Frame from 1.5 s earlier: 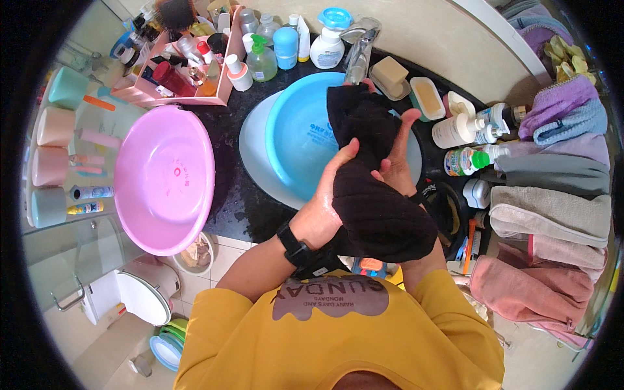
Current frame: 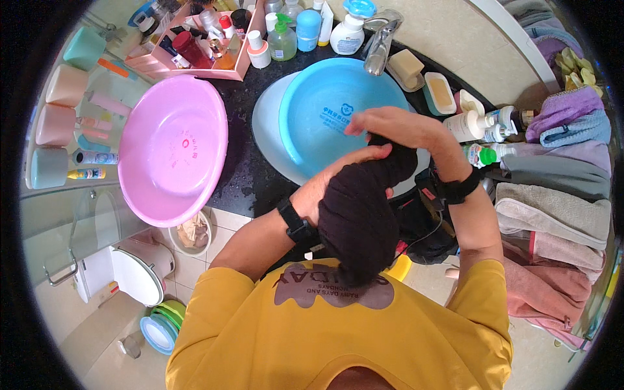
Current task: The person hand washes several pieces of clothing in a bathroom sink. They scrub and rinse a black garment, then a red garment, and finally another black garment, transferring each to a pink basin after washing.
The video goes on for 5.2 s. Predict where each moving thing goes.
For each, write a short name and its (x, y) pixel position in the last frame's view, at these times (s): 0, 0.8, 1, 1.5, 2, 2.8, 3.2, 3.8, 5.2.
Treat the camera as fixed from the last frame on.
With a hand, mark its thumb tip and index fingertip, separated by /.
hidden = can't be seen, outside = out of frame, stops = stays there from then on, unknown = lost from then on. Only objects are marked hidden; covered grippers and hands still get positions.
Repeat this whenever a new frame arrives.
black garment: (363, 210) (324, 172) (321, 177) (323, 169) (318, 168) (419, 186) (436, 180) (441, 182) (203, 342)
left hand: (379, 147)/(393, 159) (364, 127)/(404, 146) (369, 121)/(409, 147) (376, 122)/(398, 138) (369, 131)/(398, 147) (417, 142)/(412, 133) (416, 134)/(406, 134) (419, 132)/(421, 125) (197, 347)/(196, 340)
right hand: (356, 116)/(352, 127) (426, 109)/(406, 111) (414, 100)/(405, 106) (405, 74)/(372, 78) (391, 147)/(358, 113) (371, 106)/(382, 115) (365, 116)/(380, 122) (371, 118)/(387, 119) (232, 266)/(222, 257)

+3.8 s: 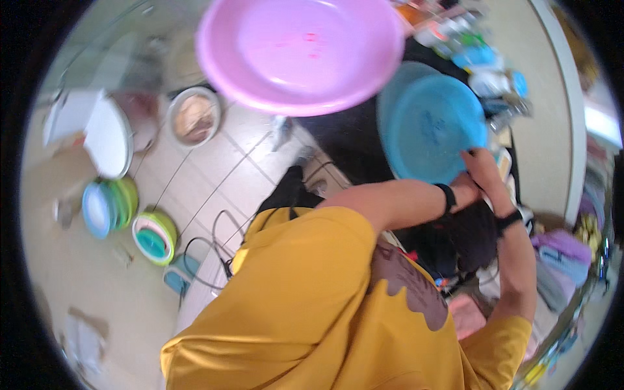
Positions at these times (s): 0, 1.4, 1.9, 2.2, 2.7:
black garment: (474, 229) (156, 249) (136, 114) outside (303, 27)
left hand: (484, 187)/(486, 182) (147, 253)/(148, 244) (109, 149)/(126, 132) outside outside
right hand: (462, 151)/(468, 159) (291, 194)/(286, 179) (372, 222)/(380, 207) (433, 260)/(462, 264) (434, 249)/(453, 249)

